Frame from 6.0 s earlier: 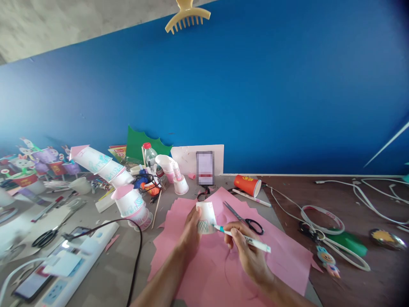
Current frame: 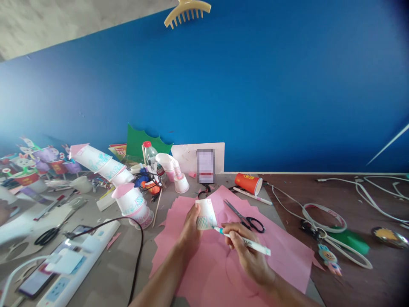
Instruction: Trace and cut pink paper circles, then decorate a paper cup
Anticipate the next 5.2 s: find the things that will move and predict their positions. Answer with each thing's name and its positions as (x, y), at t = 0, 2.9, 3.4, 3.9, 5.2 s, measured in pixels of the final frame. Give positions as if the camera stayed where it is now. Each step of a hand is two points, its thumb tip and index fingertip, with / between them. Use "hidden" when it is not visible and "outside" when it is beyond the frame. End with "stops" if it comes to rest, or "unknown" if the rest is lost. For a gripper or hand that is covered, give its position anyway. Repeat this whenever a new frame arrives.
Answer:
right hand: (231, 231)/(223, 236) (235, 227)/(226, 225) (230, 232)/(222, 230) (227, 235)/(219, 232) (227, 235)/(219, 233)

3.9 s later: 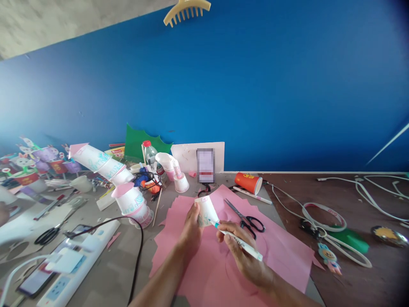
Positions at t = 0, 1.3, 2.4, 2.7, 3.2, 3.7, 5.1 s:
white marker with teal tip: (236, 240) (235, 240) (237, 239) (237, 241) (242, 233) (239, 233) (239, 236)
right hand: (226, 234)/(218, 231) (226, 234)/(219, 232) (228, 232)/(220, 232) (228, 233)/(219, 234) (234, 228)/(226, 224) (232, 229)/(224, 225) (231, 231)/(223, 229)

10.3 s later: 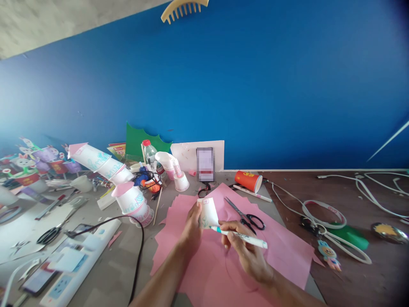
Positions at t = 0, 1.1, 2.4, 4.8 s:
right hand: (229, 231)/(221, 233) (229, 231)/(221, 232) (232, 225)/(224, 228) (232, 224)/(223, 219)

